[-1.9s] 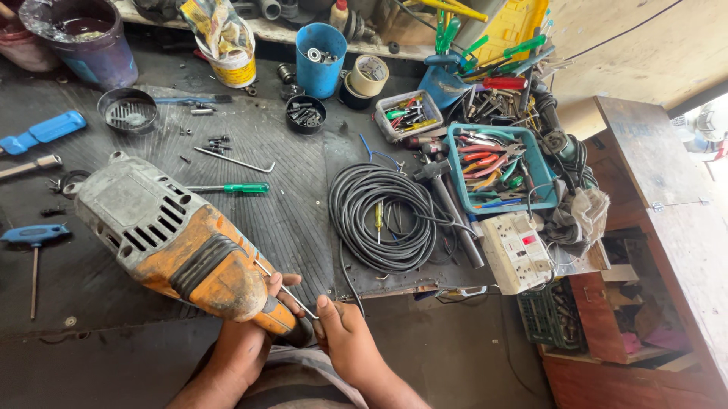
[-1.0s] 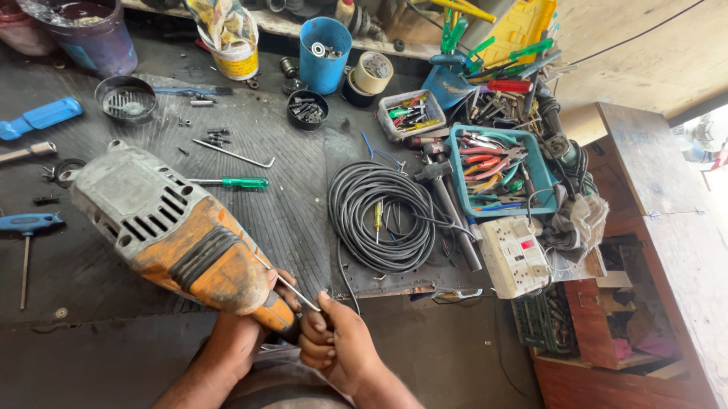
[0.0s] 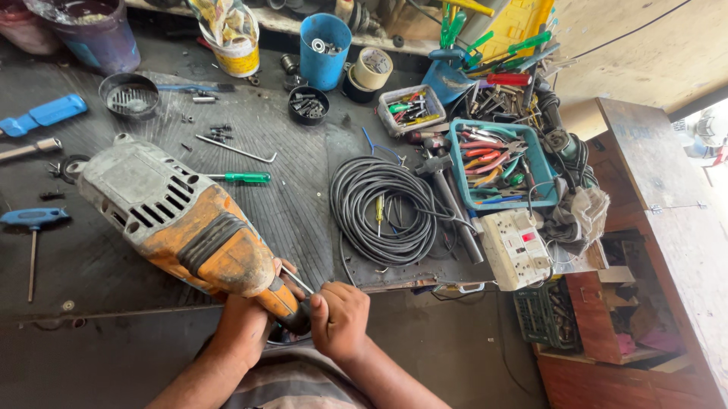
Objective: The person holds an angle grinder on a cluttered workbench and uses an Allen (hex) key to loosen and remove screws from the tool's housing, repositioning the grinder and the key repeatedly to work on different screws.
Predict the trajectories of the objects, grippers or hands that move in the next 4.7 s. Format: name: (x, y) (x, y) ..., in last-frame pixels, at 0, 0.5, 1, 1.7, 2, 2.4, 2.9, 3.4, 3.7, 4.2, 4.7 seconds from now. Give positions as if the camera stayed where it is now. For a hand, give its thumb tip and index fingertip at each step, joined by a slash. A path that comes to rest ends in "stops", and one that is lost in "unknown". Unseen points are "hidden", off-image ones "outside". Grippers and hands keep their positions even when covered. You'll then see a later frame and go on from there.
orange and grey power tool: (185, 225) (189, 229) (180, 233) (191, 244) (179, 245) (168, 245) (200, 231) stops
thin metal driver with dark handle: (305, 287) (306, 291) (293, 293) (295, 308) (353, 290) (328, 273) (365, 299) (374, 353) (334, 390) (277, 407) (266, 366)
left hand: (276, 253)/(292, 260) (279, 263)/(292, 262) (254, 285)/(272, 277) (267, 347)/(265, 283) (226, 355)/(230, 322) (219, 350)/(224, 341) (60, 220)/(61, 213) (199, 165)/(205, 153) (206, 158)/(209, 146) (84, 81)/(88, 90) (201, 315)/(215, 314)
right hand: (313, 293)/(322, 311) (323, 299)/(315, 340) (308, 305)/(297, 337) (316, 315)/(309, 331) (369, 310)/(347, 318) (332, 296)/(321, 307) (325, 306)/(315, 308) (340, 347)/(335, 355) (312, 385)/(314, 392) outside (282, 375)/(279, 368)

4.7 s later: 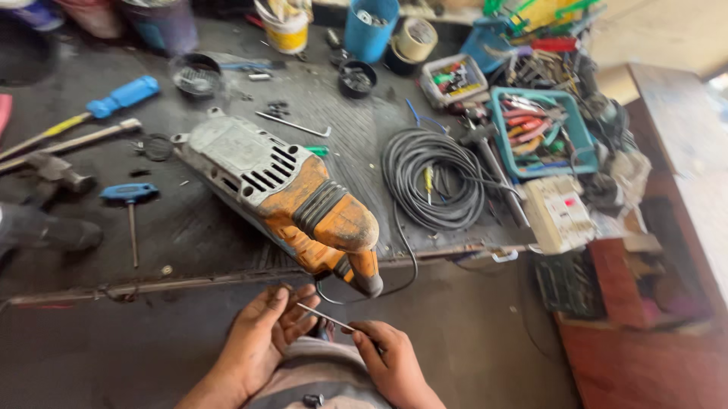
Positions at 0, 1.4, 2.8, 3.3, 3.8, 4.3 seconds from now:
thin metal driver with dark handle: (339, 324) (348, 298) (349, 299) (348, 303) (348, 314) (328, 270)
small dark screw: hidden (321, 270) (320, 268) (321, 271) (308, 276) (269, 206)
left hand: (287, 277)/(297, 276) (323, 258)/(330, 261) (324, 256)/(328, 257) (327, 261)/(331, 261) (318, 276)/(323, 279) (270, 225)/(278, 225)
right hand: (355, 331)/(350, 326) (357, 311)/(351, 304) (353, 310)/(352, 302) (354, 316)/(352, 305) (359, 331)/(355, 320) (334, 283)/(347, 284)

